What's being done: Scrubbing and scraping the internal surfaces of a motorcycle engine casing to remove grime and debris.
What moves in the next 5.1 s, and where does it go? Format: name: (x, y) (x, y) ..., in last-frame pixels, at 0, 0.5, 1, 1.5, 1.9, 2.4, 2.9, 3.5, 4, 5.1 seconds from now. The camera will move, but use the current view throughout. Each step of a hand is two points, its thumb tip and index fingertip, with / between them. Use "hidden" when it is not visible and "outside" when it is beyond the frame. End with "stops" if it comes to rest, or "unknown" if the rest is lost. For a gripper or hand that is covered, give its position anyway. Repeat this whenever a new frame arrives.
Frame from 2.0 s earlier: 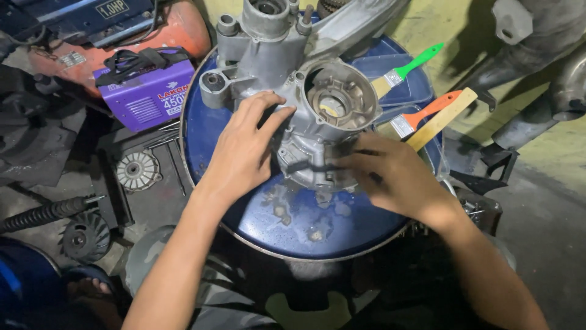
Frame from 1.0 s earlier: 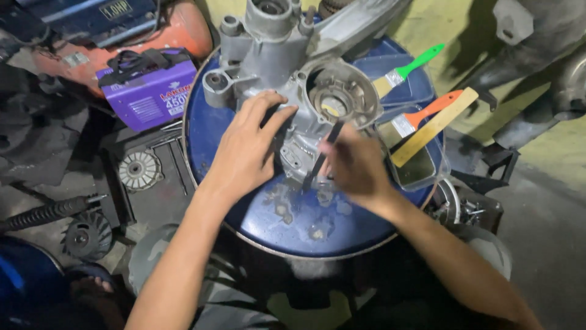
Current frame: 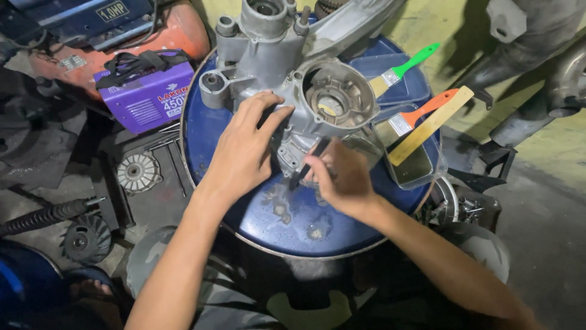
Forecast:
small black scrub brush: (309, 163) (314, 162) (320, 162) (315, 172) (337, 147) (315, 169) (324, 166) (322, 182) (323, 172) (326, 169)
left hand: (260, 143)/(292, 109) (259, 145)/(292, 109) (261, 144)/(292, 109) (262, 144)/(292, 110) (261, 145)/(291, 110) (262, 142)/(290, 109) (271, 138)/(290, 109) (270, 140)/(291, 110) (273, 146)/(291, 109) (274, 146)/(291, 108)
right hand: (305, 156)/(314, 163) (310, 155)/(320, 158) (316, 153)/(321, 156) (312, 168)/(315, 169) (341, 141)/(343, 141) (308, 164)/(320, 169) (321, 161)/(324, 165) (318, 183)/(320, 184) (327, 165)/(333, 168) (344, 168)/(346, 167)

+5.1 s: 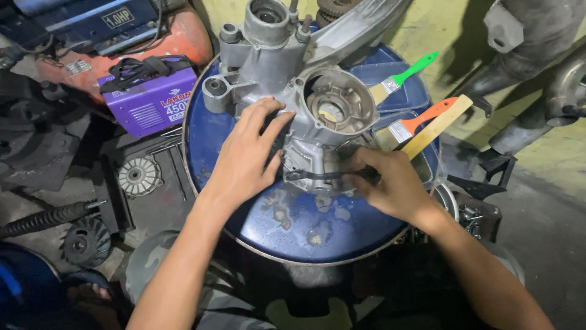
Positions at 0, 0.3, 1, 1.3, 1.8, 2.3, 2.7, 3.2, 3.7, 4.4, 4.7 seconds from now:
small black scrub brush: (328, 175) (331, 162) (318, 169) (318, 164) (315, 158) (310, 161) (304, 159) (316, 159) (317, 154) (314, 168) (321, 168)
left hand: (277, 152)/(294, 114) (277, 151)/(294, 115) (277, 151)/(293, 115) (278, 151)/(295, 114) (279, 152)/(295, 114) (278, 153)/(295, 114) (278, 152)/(295, 114) (278, 154)/(294, 115) (280, 169)/(293, 114) (287, 143)/(282, 99) (275, 150)/(281, 110)
right hand: (345, 174)/(347, 173) (368, 178)/(339, 171) (348, 200)/(319, 178) (346, 185)/(323, 172) (345, 183)/(320, 161) (344, 192)/(312, 166) (343, 193)/(310, 165) (345, 191)/(323, 164) (332, 166)/(317, 158) (337, 186)/(326, 180) (345, 184)/(328, 181)

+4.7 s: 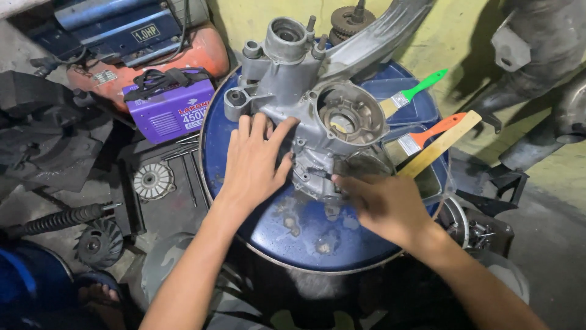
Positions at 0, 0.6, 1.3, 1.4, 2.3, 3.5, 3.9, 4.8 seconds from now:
small black scrub brush: (331, 176) (336, 163) (331, 166) (334, 164) (335, 165) (336, 166) (341, 167) (345, 167)
left hand: (288, 158)/(295, 120) (287, 166)/(294, 122) (288, 168)/(295, 122) (287, 167)/(295, 121) (289, 170)/(295, 121) stops
right hand: (355, 192)/(338, 189) (360, 182)/(343, 177) (348, 186)/(333, 180) (351, 190)/(337, 180) (346, 179)/(335, 176) (359, 183)/(338, 174) (364, 183)/(348, 178) (366, 184)/(348, 176)

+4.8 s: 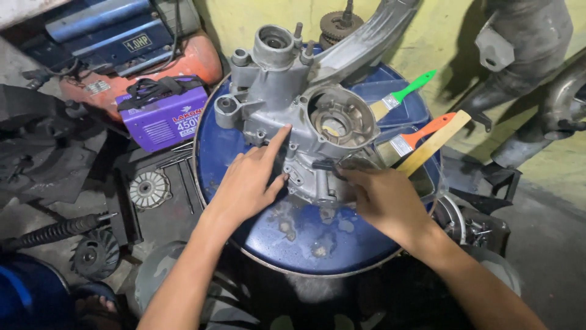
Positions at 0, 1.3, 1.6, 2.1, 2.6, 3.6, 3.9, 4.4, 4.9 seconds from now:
small black scrub brush: (337, 171) (432, 151) (436, 177) (427, 155) (323, 171) (358, 149) (339, 164) (351, 150) (350, 166)
right hand: (359, 186)/(340, 179) (462, 151)/(446, 151) (442, 179)/(460, 184) (434, 156)/(430, 156) (339, 190)/(327, 182) (371, 154)/(365, 153) (357, 184)/(347, 174) (373, 169)/(360, 162) (369, 186)/(357, 178)

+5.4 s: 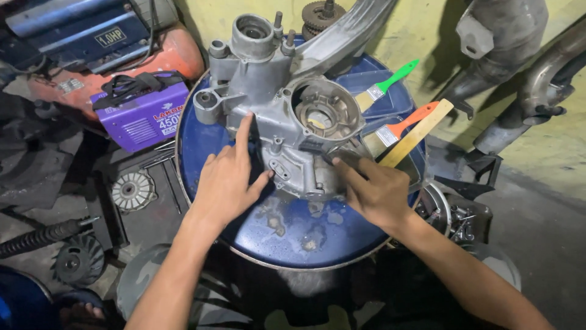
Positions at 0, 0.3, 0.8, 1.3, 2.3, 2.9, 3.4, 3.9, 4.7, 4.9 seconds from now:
small black scrub brush: (332, 159) (333, 162) (329, 166) (324, 163) (322, 166) (313, 166) (311, 167) (311, 166) (308, 165) (296, 157)
silver motorcycle engine casing: (285, 108) (285, 108) (285, 108) (284, 109) (279, 105) (276, 101) (273, 100) (273, 100) (269, 98) (269, 97)
left hand: (268, 175)/(245, 114) (263, 174)/(238, 112) (259, 172)/(235, 111) (216, 109)/(198, 89) (227, 94)/(196, 67) (228, 99)/(227, 72) (242, 112)/(224, 63) (243, 119)/(232, 70) (195, 86)/(184, 54) (223, 111)/(199, 69)
right hand: (351, 177)/(338, 168) (345, 172)/(347, 177) (344, 179)/(341, 185) (335, 173)/(333, 174) (339, 175)/(331, 178) (331, 177)/(319, 175) (330, 179)/(318, 174) (330, 179)/(319, 174) (323, 183)/(316, 166) (325, 185)/(304, 158)

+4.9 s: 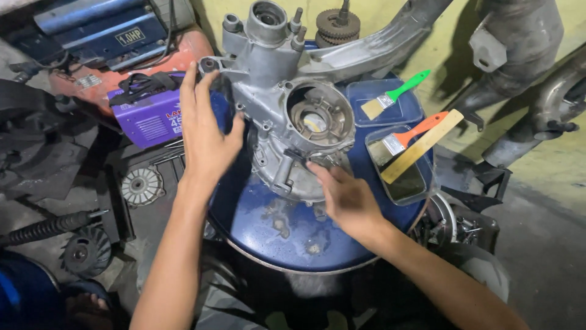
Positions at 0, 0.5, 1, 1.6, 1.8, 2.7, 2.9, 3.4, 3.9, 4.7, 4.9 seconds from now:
small black scrub brush: (305, 161) (310, 162) (311, 161) (343, 177) (422, 161) (432, 182) (433, 183) (430, 180) stops
left hand: (236, 114)/(216, 73) (259, 188)/(260, 175) (263, 193)/(259, 183) (260, 195)/(257, 184) (261, 195)/(255, 185) (251, 201)/(250, 195) (251, 203)/(251, 195) (257, 200)/(252, 201) (261, 201)/(254, 200) stops
right hand: (332, 190)/(313, 163) (322, 176)/(318, 170) (326, 174)/(315, 169) (358, 190)/(348, 190) (434, 169)/(425, 157) (449, 187)/(437, 181) (448, 189)/(434, 188) (444, 186)/(433, 179) (438, 189)/(428, 185) (443, 188)/(435, 184) (437, 192)/(429, 187)

